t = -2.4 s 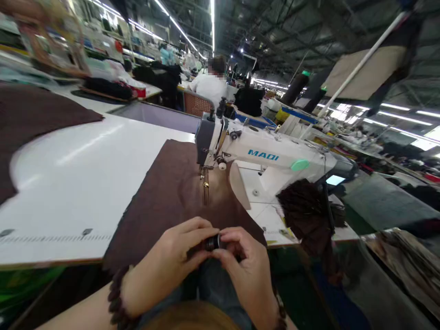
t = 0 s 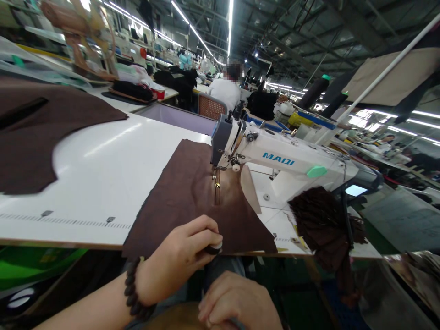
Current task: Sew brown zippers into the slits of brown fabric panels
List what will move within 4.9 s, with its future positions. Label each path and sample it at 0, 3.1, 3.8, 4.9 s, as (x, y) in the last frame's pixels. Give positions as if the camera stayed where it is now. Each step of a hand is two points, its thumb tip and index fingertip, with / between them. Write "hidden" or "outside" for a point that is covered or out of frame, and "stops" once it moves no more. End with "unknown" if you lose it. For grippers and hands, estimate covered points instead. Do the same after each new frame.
small metal bobbin with case: (214, 247) hidden (247, 188) (245, 193)

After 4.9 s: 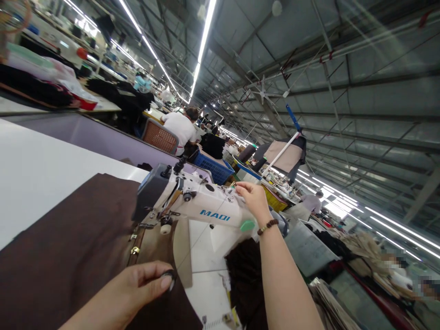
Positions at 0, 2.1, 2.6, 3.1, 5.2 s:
small metal bobbin with case: (168, 280) hidden hidden outside hidden
right hand: (236, 186)/(233, 185) (284, 288)/(275, 284) (278, 316)/(278, 320) outside (237, 204)/(233, 199)

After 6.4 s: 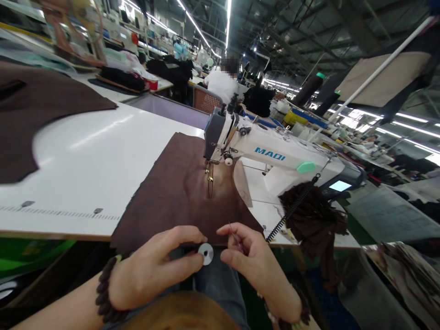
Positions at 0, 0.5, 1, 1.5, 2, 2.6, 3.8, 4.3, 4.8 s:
small metal bobbin with case: (205, 253) (208, 264) (204, 270) (207, 279) (201, 240) (192, 229) hidden (189, 279) (182, 261)
pink thread snips: (236, 240) (231, 241) (228, 261) (221, 267) (217, 257) (269, 214) (276, 203) stops
left hand: (196, 255)/(202, 245) (202, 263)/(205, 262) (196, 260)/(185, 272) (201, 270)/(191, 282) (187, 239)/(196, 243) (188, 232)/(190, 233) unknown
right hand: (217, 254)/(216, 238) (211, 239)/(217, 254) (224, 267)/(228, 266) (220, 269)/(227, 275) (211, 267)/(216, 268) (264, 217)/(264, 217) (290, 315)/(295, 325) (241, 279)/(243, 267) unknown

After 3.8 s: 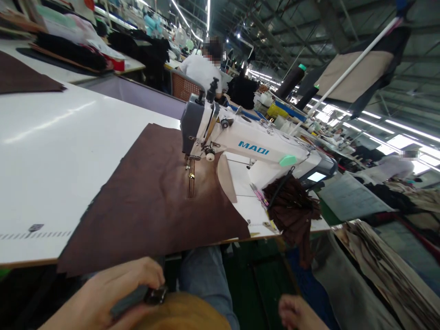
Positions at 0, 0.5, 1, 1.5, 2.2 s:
small metal bobbin with case: hidden (169, 288) (161, 270) (171, 276) (165, 299)
right hand: (273, 302)/(277, 311) (226, 275)/(229, 262) unknown

